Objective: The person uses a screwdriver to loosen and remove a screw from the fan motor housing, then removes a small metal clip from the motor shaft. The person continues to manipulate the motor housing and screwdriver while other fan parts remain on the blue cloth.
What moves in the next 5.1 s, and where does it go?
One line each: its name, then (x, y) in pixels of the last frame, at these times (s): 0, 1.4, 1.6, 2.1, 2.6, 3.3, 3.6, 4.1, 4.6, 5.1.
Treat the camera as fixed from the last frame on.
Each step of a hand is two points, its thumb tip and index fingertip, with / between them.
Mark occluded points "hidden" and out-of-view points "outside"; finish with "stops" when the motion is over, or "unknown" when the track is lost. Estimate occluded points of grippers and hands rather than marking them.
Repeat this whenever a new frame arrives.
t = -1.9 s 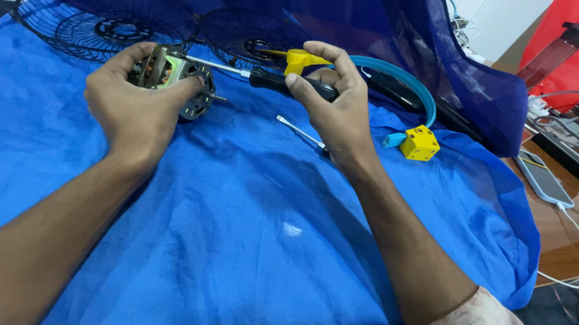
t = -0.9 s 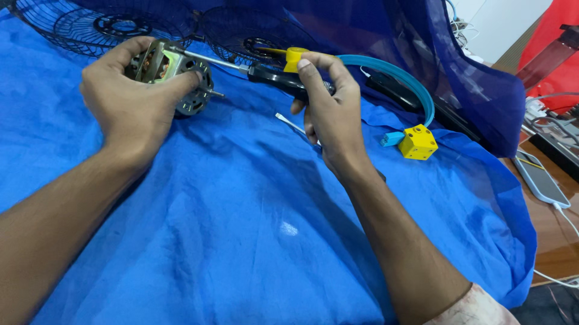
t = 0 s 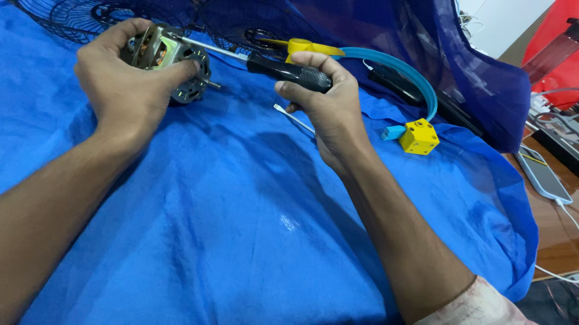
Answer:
right hand: (279, 79)/(290, 57) (301, 56)/(288, 60) (296, 76)/(295, 66) (302, 65)/(306, 48) (286, 74)/(290, 60) (291, 72)/(288, 71) (286, 66)/(290, 58) (296, 64)/(293, 60) (294, 69)/(289, 79) (296, 68)/(287, 86)

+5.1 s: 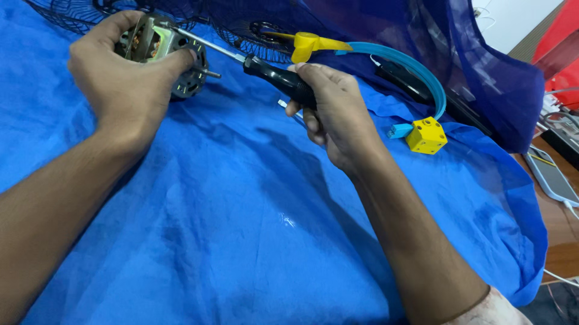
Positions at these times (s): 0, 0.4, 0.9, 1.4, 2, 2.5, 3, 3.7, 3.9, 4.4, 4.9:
large black-handled screwdriver: (251, 65) (255, 66) (250, 71) (258, 56) (257, 54) (255, 54) (253, 54) (255, 67) stops
right hand: (303, 63)/(293, 82) (303, 59)/(291, 80) (297, 71)/(289, 92) (287, 72)/(297, 58) (286, 68)/(301, 53) (285, 67)/(298, 54) (287, 60)/(300, 57) (316, 57)/(303, 82) (308, 56)/(309, 69) (296, 60)/(302, 66) (298, 65)/(306, 71)

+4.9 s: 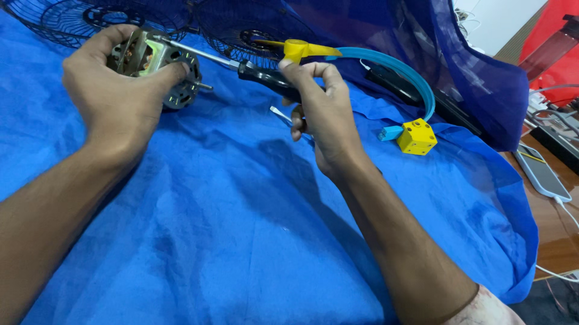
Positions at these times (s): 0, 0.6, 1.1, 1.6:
right hand: (286, 70)/(295, 76) (286, 69)/(289, 87) (293, 59)/(295, 86) (297, 65)/(302, 73)

